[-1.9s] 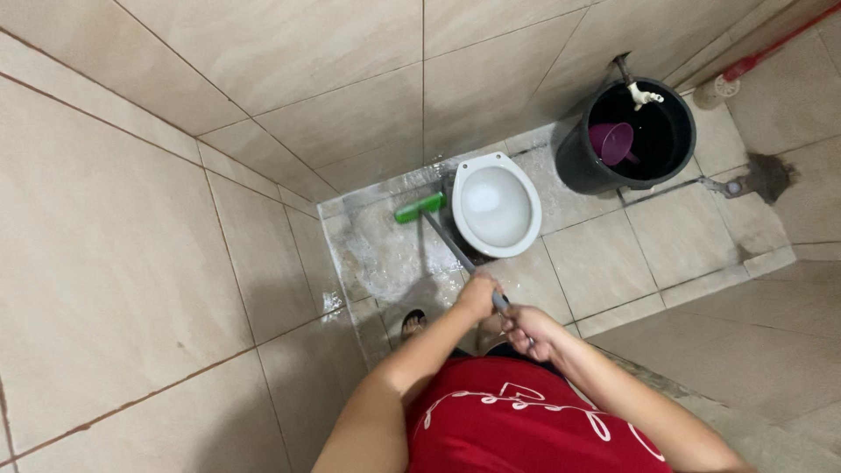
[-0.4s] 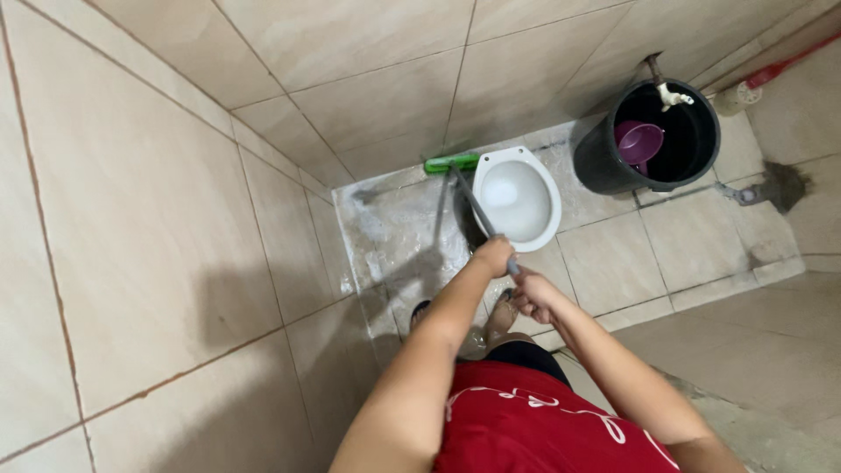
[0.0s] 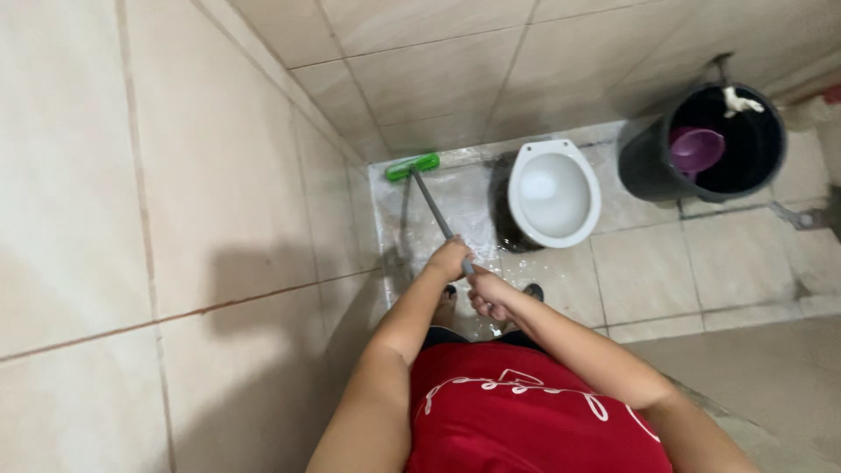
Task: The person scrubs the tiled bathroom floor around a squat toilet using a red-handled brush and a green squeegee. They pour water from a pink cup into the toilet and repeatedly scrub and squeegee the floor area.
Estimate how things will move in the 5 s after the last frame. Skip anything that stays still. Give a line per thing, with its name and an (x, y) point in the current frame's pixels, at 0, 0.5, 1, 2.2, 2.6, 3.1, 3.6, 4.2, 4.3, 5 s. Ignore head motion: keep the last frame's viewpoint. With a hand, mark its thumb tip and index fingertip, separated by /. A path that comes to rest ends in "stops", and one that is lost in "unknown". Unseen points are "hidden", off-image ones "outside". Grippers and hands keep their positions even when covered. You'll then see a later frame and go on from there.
green floor brush with gray handle: (435, 210) (398, 220) (386, 215) (382, 216) (396, 237) (416, 256) (417, 239) (433, 257) (437, 256) (422, 235)
left hand: (471, 260)/(467, 262) (433, 271)/(433, 271) (413, 255)/(411, 254) (415, 254)/(413, 255) (447, 275)/(438, 281) (475, 289)/(471, 291) (470, 277)/(469, 276) (500, 265)/(495, 272) (507, 271)/(503, 276) (472, 264)/(469, 265)
right hand: (469, 277)/(462, 265) (430, 281)/(424, 284) (401, 278)/(398, 286) (405, 283)/(396, 285) (440, 302)/(434, 306) (478, 311)/(466, 304) (476, 309)/(467, 299) (516, 287)/(511, 286) (522, 295)/(519, 297) (470, 288)/(484, 299)

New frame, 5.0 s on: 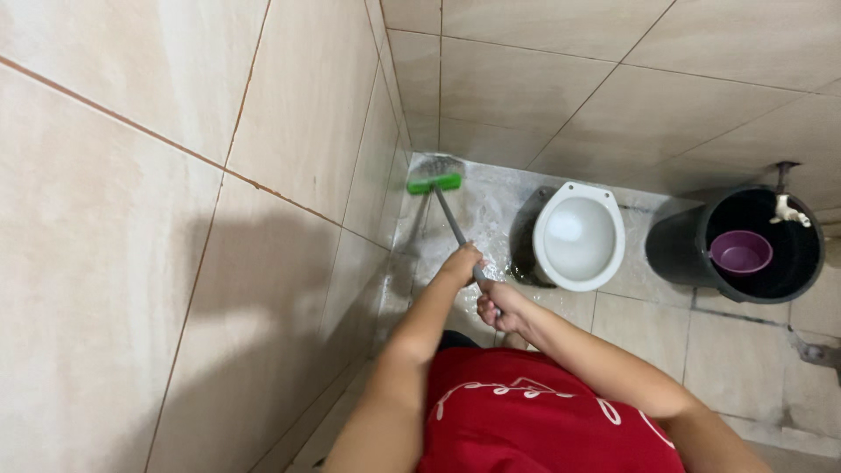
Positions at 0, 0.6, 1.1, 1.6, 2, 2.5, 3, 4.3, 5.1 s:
green floor brush with gray handle: (451, 218) (443, 192) (454, 148) (540, 133) (601, 120) (506, 117) (624, 131) (724, 194) (636, 290)
left hand: (486, 262)/(483, 263) (492, 226)/(494, 222) (502, 148)/(501, 154) (610, 141)/(616, 134) (652, 147)/(661, 143) (560, 133)/(567, 130) (642, 184)/(641, 188) (708, 257)/(709, 260) (548, 288)/(553, 287)
right hand: (478, 282)/(488, 296) (506, 230)/(496, 218) (503, 138)/(509, 148) (629, 118)/(630, 124) (652, 132)/(658, 145) (560, 123)/(561, 131) (657, 143)/(655, 157) (760, 238)/(745, 236) (570, 284)/(570, 274)

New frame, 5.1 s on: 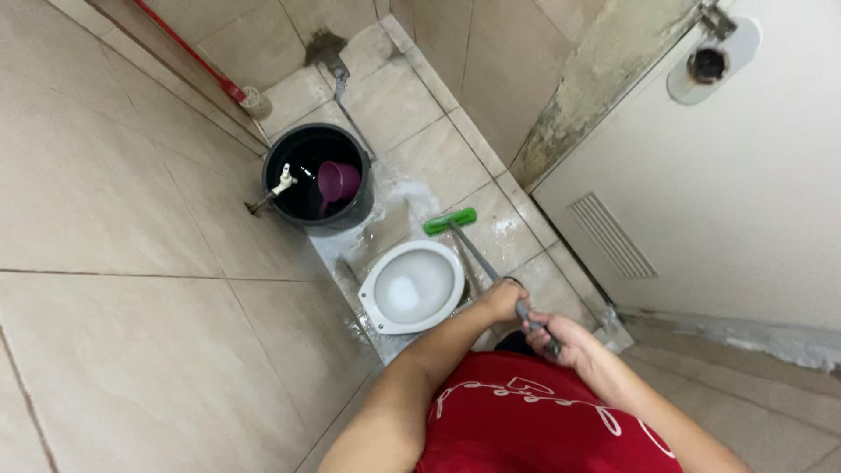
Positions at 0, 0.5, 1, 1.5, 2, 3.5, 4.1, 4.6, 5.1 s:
green floor brush with gray handle: (476, 254) (479, 171) (506, 175) (413, 86) (443, 50) outside outside outside outside
left hand: (529, 313)/(522, 307) (510, 224)/(497, 198) (469, 212)/(455, 206) (422, 148)/(414, 144) (412, 98)/(407, 99) outside (451, 15)/(446, 14) (450, 4)/(448, 2) outside
right hand: (530, 313)/(525, 321) (522, 214)/(522, 216) (562, 211)/(562, 212) (457, 118)/(459, 121) (491, 86)/(498, 90) outside outside outside outside

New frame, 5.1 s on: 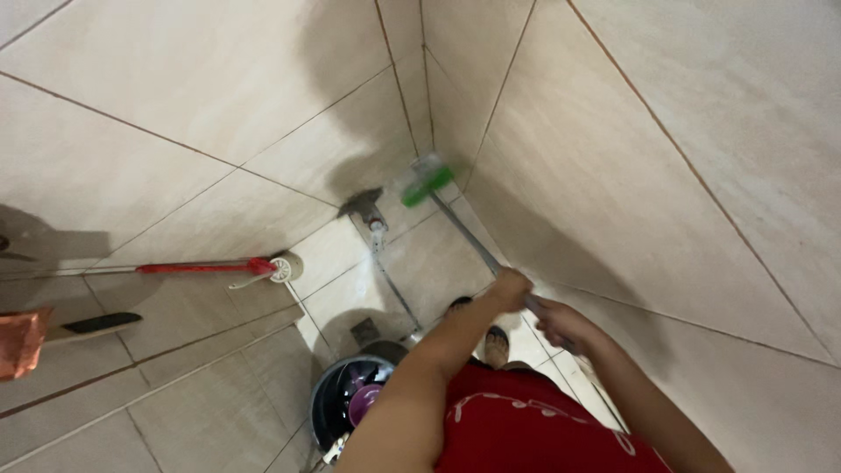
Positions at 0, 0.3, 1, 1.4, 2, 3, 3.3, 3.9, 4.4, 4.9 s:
green floor brush with gray handle: (464, 231) (470, 240) (451, 212) (429, 231) (444, 224) (464, 265) (489, 290) (479, 276) (446, 232) (432, 268)
left hand: (530, 300)/(527, 295) (536, 311)/(533, 306) (511, 276)/(513, 269) (499, 287)/(498, 279) (505, 294)/(504, 290) (528, 335)/(527, 327) (561, 356)/(555, 349) (558, 342)/(557, 330) (497, 296)/(506, 287) (498, 331)/(493, 326)
right hand: (533, 298)/(531, 301) (540, 315)/(533, 311) (510, 275)/(502, 266) (498, 284)/(494, 276) (505, 299)/(503, 286) (529, 344)/(522, 327) (575, 369)/(562, 350) (560, 345)/(553, 351) (501, 297)/(500, 295) (504, 343)/(493, 323)

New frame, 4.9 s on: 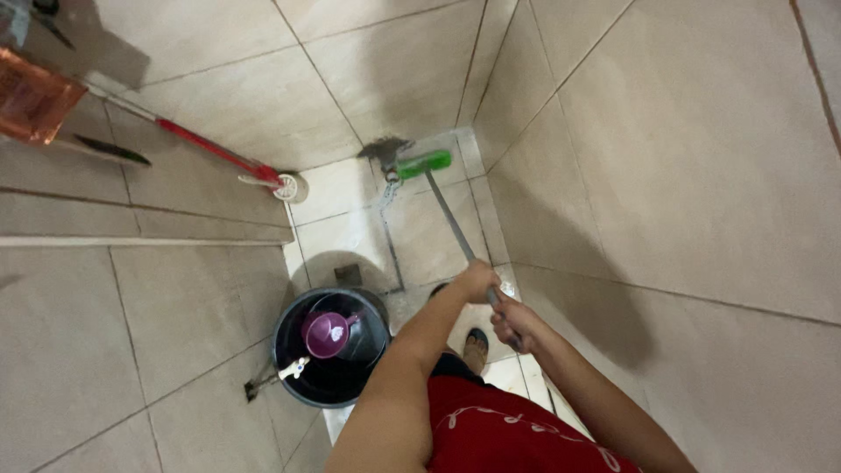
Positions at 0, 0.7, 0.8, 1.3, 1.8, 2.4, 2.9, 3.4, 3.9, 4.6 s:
green floor brush with gray handle: (449, 217) (460, 235) (479, 233) (458, 188) (450, 267) (437, 289) (416, 263) (372, 263) (365, 260) (403, 238)
left hand: (492, 298)/(488, 292) (500, 319)/(500, 313) (514, 322)/(516, 315) (501, 263)/(503, 255) (515, 349)/(513, 342) (496, 352)/(496, 347) (479, 328)/(478, 321) (450, 304)/(446, 300) (447, 309)/(445, 304) (459, 311)/(460, 307)
right hand: (499, 306)/(493, 286) (511, 327)/(506, 311) (526, 330)/(523, 314) (502, 264)/(501, 263) (521, 361)/(510, 340) (503, 367)/(492, 347) (483, 343)/(475, 321) (454, 318)/(444, 303) (448, 314)/(444, 302) (464, 321)/(461, 305)

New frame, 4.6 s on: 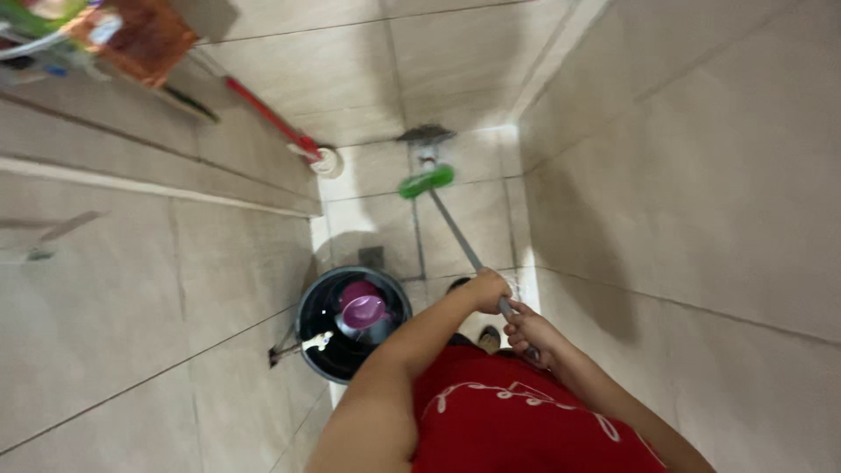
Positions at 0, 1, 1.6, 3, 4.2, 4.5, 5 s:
green floor brush with gray handle: (453, 227) (541, 356) (558, 364) (547, 299) (585, 471) (569, 427) outside
left hand: (498, 307)/(499, 303) (549, 447)/(549, 443) (559, 457)/(565, 456) (560, 377)/(555, 366) outside outside outside
right hand: (510, 318)/(505, 302) outside/(564, 454) outside/(579, 464) (572, 387)/(567, 390) outside outside outside

